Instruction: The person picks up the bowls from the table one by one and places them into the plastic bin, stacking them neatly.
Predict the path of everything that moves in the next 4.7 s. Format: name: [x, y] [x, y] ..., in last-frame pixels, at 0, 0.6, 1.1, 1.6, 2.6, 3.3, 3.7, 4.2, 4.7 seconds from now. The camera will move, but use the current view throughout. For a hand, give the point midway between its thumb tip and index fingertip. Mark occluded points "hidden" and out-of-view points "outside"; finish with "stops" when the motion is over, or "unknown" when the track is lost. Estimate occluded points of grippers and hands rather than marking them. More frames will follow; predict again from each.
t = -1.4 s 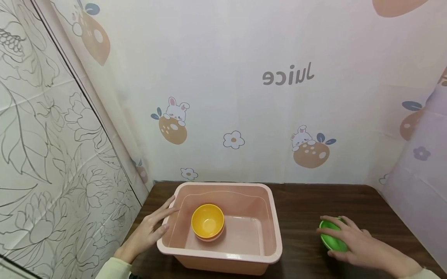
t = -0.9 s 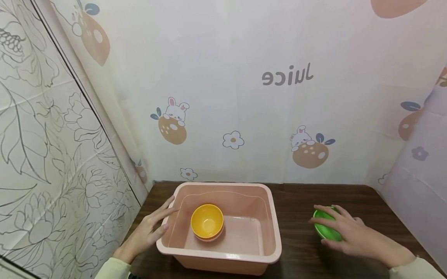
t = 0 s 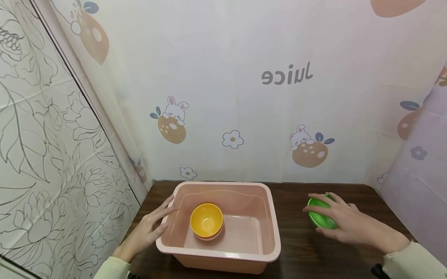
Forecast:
green plastic bowl: [324, 212] [320, 205] [314, 199] [307, 195] [291, 192] [275, 189] [267, 187] [258, 188] [249, 190]
right hand: [316, 223] [312, 215] [307, 208] [300, 206] [285, 205] [269, 201] [260, 201] [251, 202] [242, 203]

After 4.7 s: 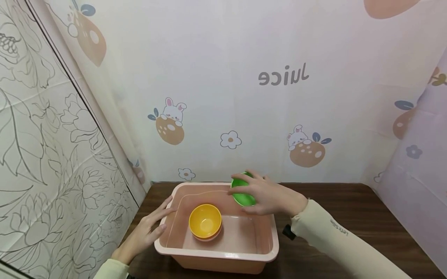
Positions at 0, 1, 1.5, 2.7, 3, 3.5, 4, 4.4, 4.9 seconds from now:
green plastic bowl: [247, 190] [224, 198] [212, 204] [202, 214] [202, 216] [203, 218] stops
right hand: [240, 203] [217, 211] [204, 219] [193, 229] [193, 231] [193, 234] stops

